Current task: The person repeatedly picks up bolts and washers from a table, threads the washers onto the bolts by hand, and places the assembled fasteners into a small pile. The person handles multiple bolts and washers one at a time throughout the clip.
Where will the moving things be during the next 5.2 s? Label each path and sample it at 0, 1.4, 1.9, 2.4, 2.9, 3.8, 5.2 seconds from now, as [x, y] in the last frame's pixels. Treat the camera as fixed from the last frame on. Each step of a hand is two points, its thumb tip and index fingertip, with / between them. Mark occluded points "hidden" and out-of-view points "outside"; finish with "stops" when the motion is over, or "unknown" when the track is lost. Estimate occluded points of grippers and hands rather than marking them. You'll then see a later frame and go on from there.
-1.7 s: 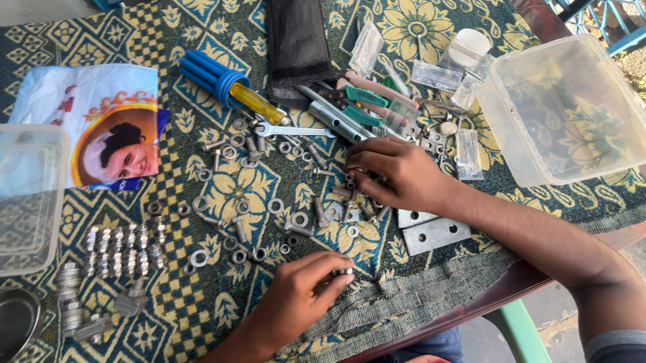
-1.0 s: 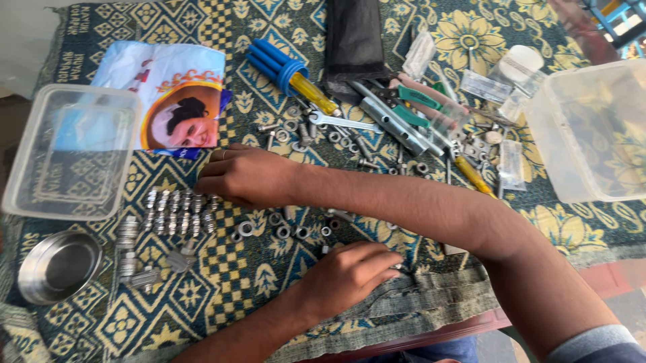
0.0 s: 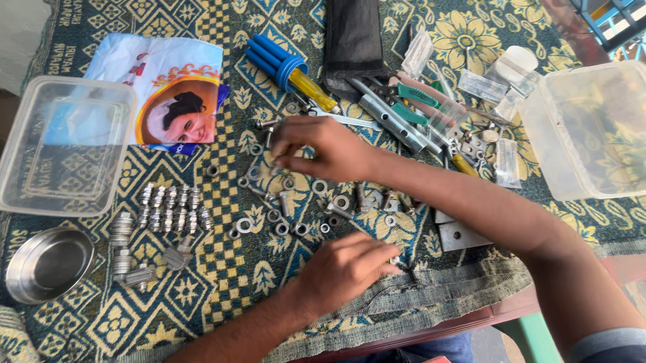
steel bolt stacked with washers: [398, 263] [388, 254] stops
steel hex bolt: [340, 212] [340, 212] [349, 214] [356, 224] hidden hidden [368, 227]
small steel hex nut: hidden hidden [366, 208] [368, 223] hidden hidden hidden
left hand: [394, 271]/[395, 252] [387, 273]/[400, 255] [362, 222]/[354, 194] [360, 228]/[354, 216] [361, 226]/[348, 239] [352, 222]/[349, 214] [363, 234]/[368, 220]
right hand: [283, 165]/[281, 157] [377, 202]/[373, 192] [377, 209]/[371, 202] [378, 217]/[367, 216] [374, 236]/[376, 224] [370, 214]/[366, 197] [375, 214]/[366, 211]

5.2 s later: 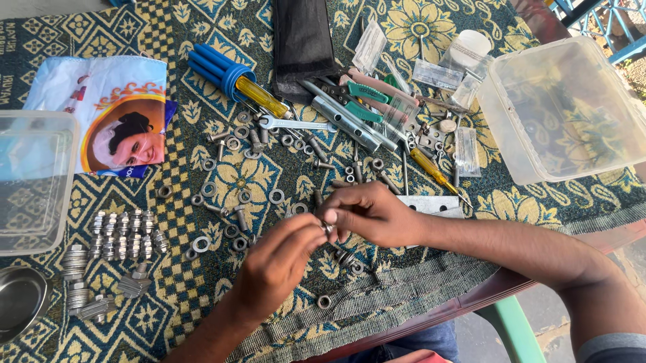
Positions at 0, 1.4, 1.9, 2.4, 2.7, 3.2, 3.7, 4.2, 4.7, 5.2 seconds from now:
steel bolt stacked with washers: [343, 258] [343, 258] [343, 258] [343, 258] [343, 258] [343, 258] [343, 258] [342, 254] [335, 253] [328, 251]
steel hex bolt: [328, 230] [317, 218] [314, 217] [317, 222] [315, 226] [310, 227] [298, 222] stops
small steel hex nut: hidden [325, 214] [327, 216] [329, 218] [327, 220] [326, 221] [328, 202] [330, 185] [341, 195] hidden
left hand: [319, 239]/[320, 226] [313, 231]/[310, 220] [308, 224]/[302, 207] [311, 228]/[308, 213] [318, 242]/[309, 217] [315, 235]/[304, 219] [271, 214]/[262, 201] [355, 284]/[357, 254] [345, 270]/[351, 254] [330, 261]/[337, 242]
right hand: [328, 218]/[322, 216] [331, 224]/[315, 211] [332, 223]/[321, 216] [331, 229]/[322, 222] [331, 232]/[321, 223] [329, 233]/[321, 222] [328, 230]/[320, 218] [331, 197]/[330, 181] [347, 205]/[334, 195] [365, 272]/[360, 264]

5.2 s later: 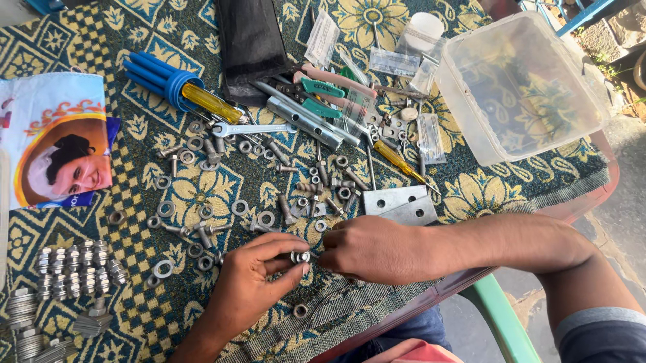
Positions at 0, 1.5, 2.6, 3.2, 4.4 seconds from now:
right hand: [339, 275]/[333, 267] [316, 257]/[300, 245] [315, 268]/[299, 247] [319, 263]/[290, 245] [320, 263]/[302, 247]

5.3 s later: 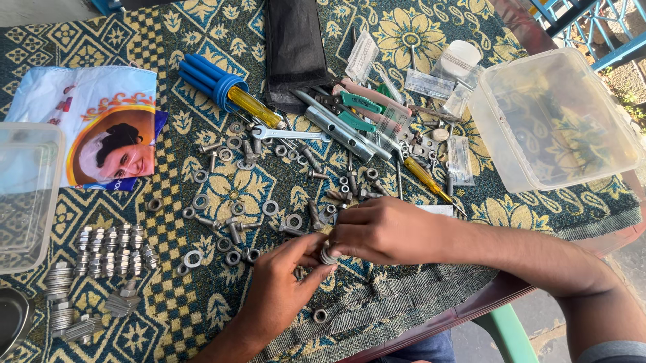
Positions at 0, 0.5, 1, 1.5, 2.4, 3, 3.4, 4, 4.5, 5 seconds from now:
steel bolt stacked with washers: [328, 254] [324, 249] [339, 264] [334, 256] [97, 278] [98, 302] stops
steel hex bolt: [234, 231] [234, 231] [234, 231] [234, 231] [234, 231] [234, 231] [228, 243] [324, 267] [325, 261] [328, 265]
large steel washer: [192, 259] [192, 259] [192, 259] [192, 259] [192, 259] [192, 259] [192, 259] [192, 259] [199, 254] [328, 263]
left hand: [330, 267]/[325, 240] [326, 259]/[328, 243] [335, 269]/[337, 252] [333, 266]/[331, 245] [104, 288]/[83, 282] [206, 237]/[216, 215] [225, 252]/[239, 219] [313, 270]/[304, 252] [201, 265]/[190, 248] [324, 276]/[323, 260]
right hand: [340, 260]/[335, 244] [339, 258]/[347, 239] [336, 252]/[357, 242] [331, 235]/[349, 241] [320, 230]/[343, 232] [317, 248]/[320, 237] [319, 249]/[320, 235] [332, 283]/[318, 266] [324, 275]/[314, 252] [330, 277]/[314, 240]

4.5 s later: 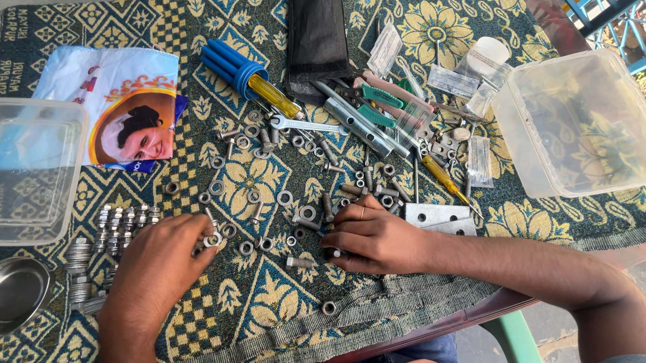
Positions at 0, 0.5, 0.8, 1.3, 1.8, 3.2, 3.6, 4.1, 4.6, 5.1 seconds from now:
large steel washer: [212, 239] [341, 255] [338, 252] hidden hidden hidden hidden hidden hidden hidden
flat steel washer: [228, 231] [228, 231] [228, 231] [228, 231] [297, 245] hidden hidden hidden hidden hidden
flat steel washer: [285, 198] [285, 198] [285, 198] [285, 198] [285, 198] hidden [328, 217] hidden hidden hidden
flat steel washer: [308, 213] [308, 213] [308, 213] [308, 213] [308, 213] [308, 213] [308, 213] [310, 214] [332, 249] [341, 252]
left hand: [214, 250]/[204, 232] [335, 269]/[335, 252] [323, 262]/[319, 230] [213, 241]/[218, 220] [307, 261]/[304, 242] [342, 264]/[342, 245] [339, 273]/[325, 238] [312, 225]/[308, 203] [323, 254]/[323, 244] [338, 253]/[335, 244]
right hand: [335, 267]/[326, 243] [341, 269]/[327, 231] [342, 274]/[325, 223] [340, 266]/[329, 248] [338, 267]/[327, 236] [302, 212]/[274, 203] [337, 233]/[322, 214] [348, 269]/[331, 245] [349, 269]/[336, 231] [352, 273]/[335, 231]

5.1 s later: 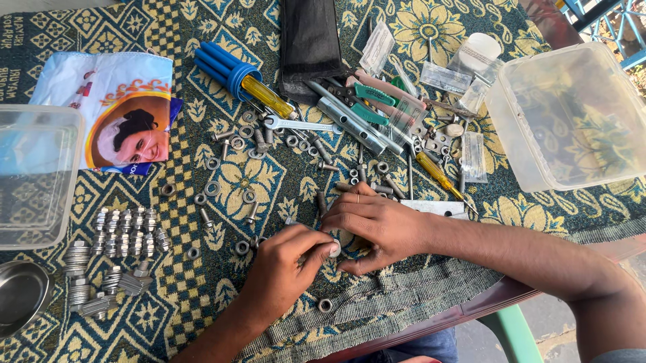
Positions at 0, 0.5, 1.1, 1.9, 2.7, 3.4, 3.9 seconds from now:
flat steel washer: [212, 189] [213, 188] [332, 249] hidden hidden hidden hidden
left hand: [330, 249]/[327, 240] [219, 192]/[211, 175] [333, 264]/[335, 240] [245, 186]/[244, 166] [331, 264]/[333, 231] [337, 267]/[338, 248] [335, 267]/[338, 241]
right hand: [344, 268]/[326, 228] [339, 267]/[322, 231] [350, 279]/[322, 213] [349, 258]/[329, 211] [363, 194]/[347, 183] [355, 185]/[344, 172] [265, 155]/[250, 138]

